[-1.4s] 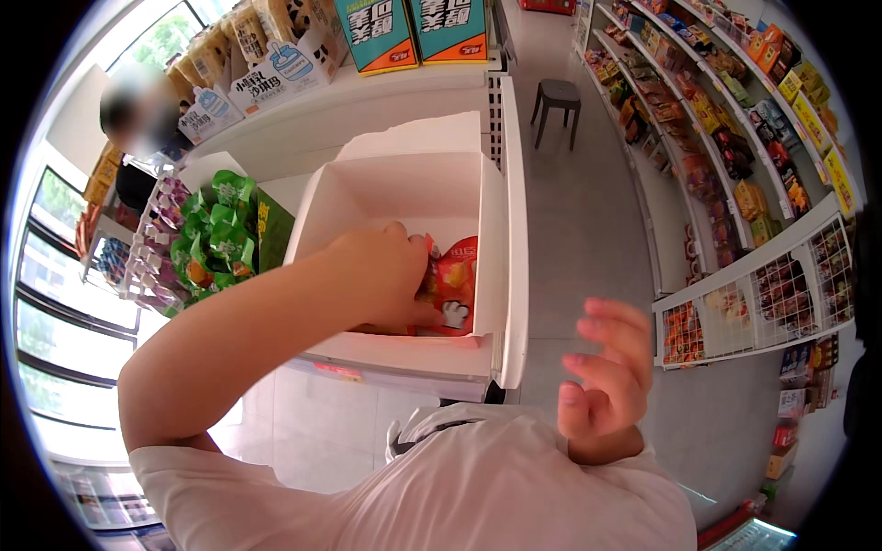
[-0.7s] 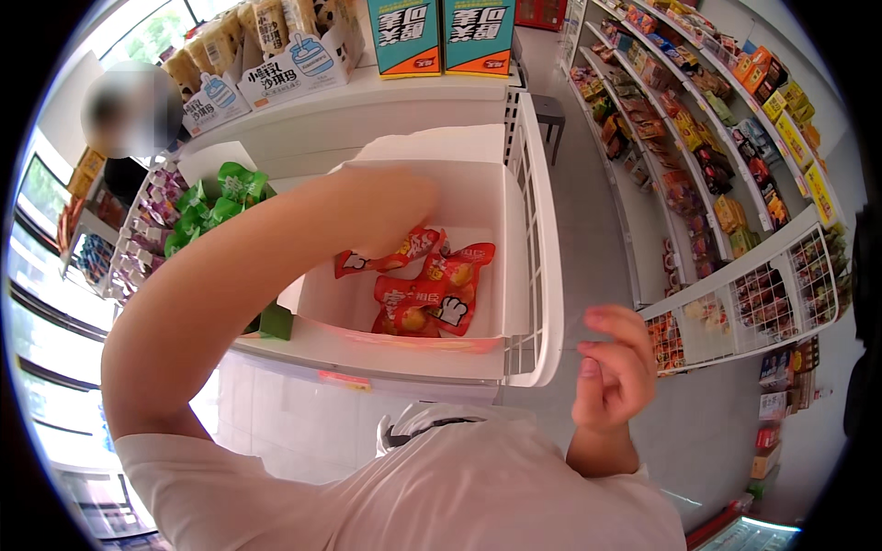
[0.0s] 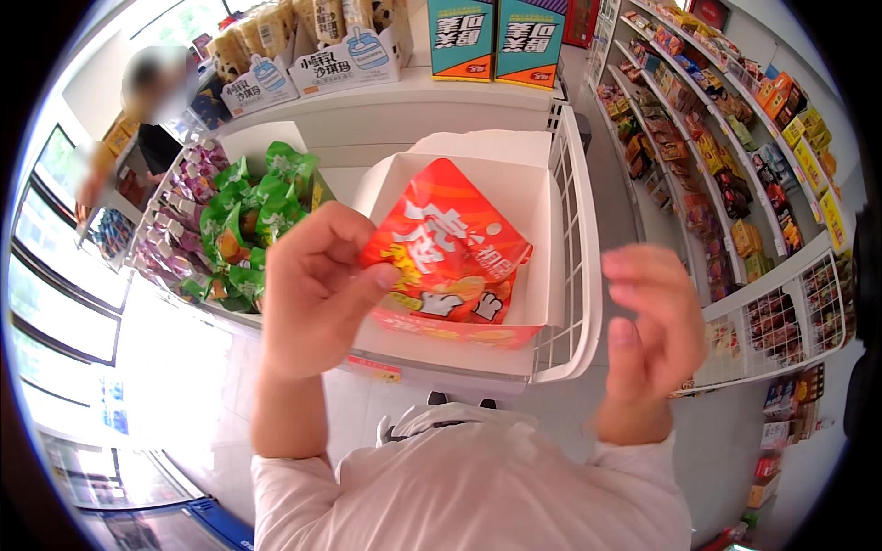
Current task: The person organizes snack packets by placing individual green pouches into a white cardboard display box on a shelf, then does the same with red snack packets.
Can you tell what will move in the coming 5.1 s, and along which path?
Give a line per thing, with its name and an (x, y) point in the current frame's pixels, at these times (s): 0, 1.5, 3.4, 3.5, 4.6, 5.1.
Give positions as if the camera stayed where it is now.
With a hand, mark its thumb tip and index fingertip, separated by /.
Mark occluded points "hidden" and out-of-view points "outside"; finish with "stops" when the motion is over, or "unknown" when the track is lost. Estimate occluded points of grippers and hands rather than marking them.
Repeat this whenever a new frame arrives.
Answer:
red snack packet: (444, 237) (426, 214) (399, 204) stops
red snack packet: (489, 296) (489, 296) (409, 279) (401, 283) (401, 324) (399, 288)
left hand: (391, 268)/(374, 252) (400, 349)/(377, 301) (383, 318)/(383, 262) (377, 316)/(384, 269) (379, 373)/(369, 349) (344, 332)/(356, 303)
right hand: (605, 317)/(609, 283) (448, 189)/(450, 185) (501, 264)/(504, 262) (508, 261)/(511, 263) (418, 299)/(436, 289) (403, 207)/(413, 250)

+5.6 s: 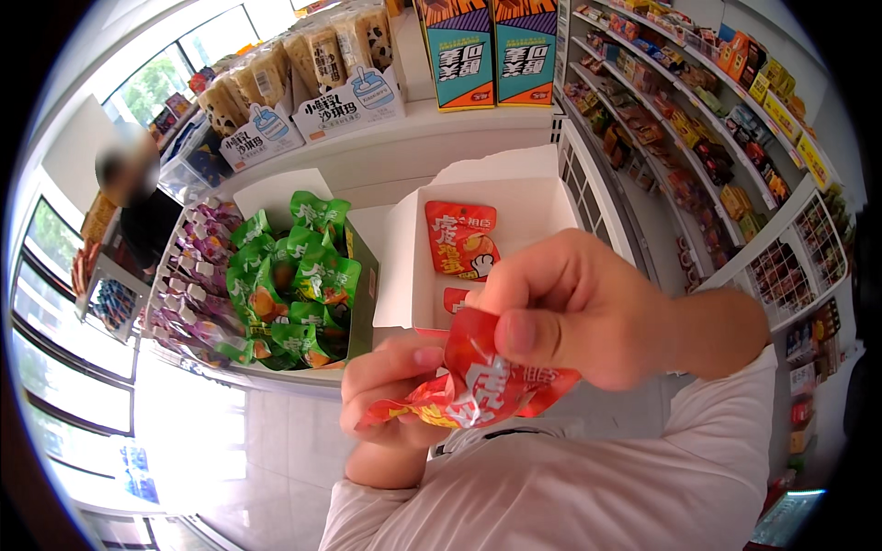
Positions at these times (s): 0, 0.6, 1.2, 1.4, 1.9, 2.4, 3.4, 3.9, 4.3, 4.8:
red snack packet: (475, 383) (469, 233) (467, 252) stops
red snack packet: (456, 300) (456, 300) (456, 300) (456, 300) (471, 313) (481, 267) (596, 380) (557, 431) (479, 286) (471, 298)
left hand: (421, 402)/(395, 363) (404, 348)/(384, 315) (432, 363)/(430, 344) (430, 367)/(429, 349) (426, 388)/(426, 372) (398, 405)/(391, 379) (496, 386)/(526, 343) (537, 411)/(530, 391) (412, 400)/(398, 368) (390, 385)/(393, 365)
right hand: (502, 323)/(486, 361) (497, 192)/(481, 183) (470, 233)/(469, 229) (476, 230)/(477, 225) (493, 310)/(483, 304) (528, 224)/(536, 222) (613, 326)/(608, 331) (547, 415)/(579, 393) (518, 275)/(526, 255) (501, 279)/(495, 269)

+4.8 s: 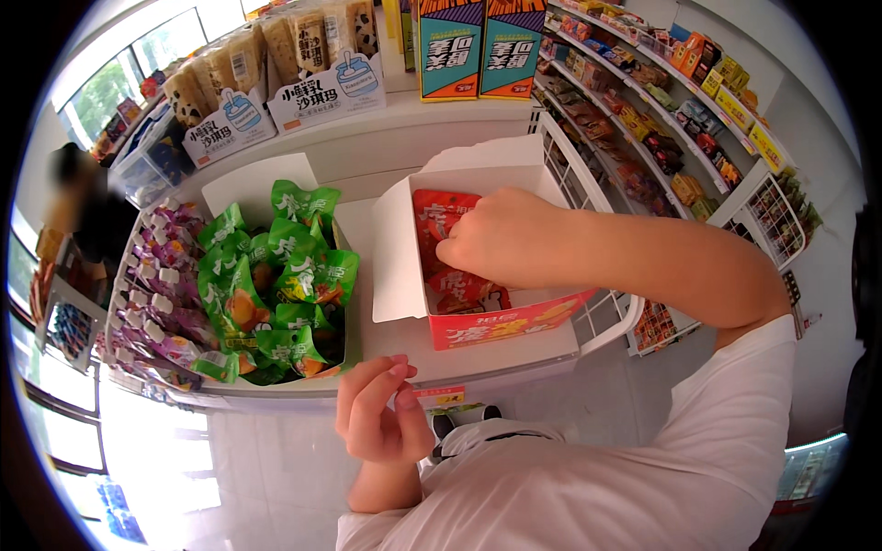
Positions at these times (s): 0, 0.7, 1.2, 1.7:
left hand: (398, 385)/(398, 363) (421, 379)/(416, 357) (445, 325)/(424, 298) (437, 343)/(362, 307)
right hand: (490, 267)/(483, 258) (496, 219)/(500, 208) (635, 309)/(638, 287) (772, 386)/(786, 364)

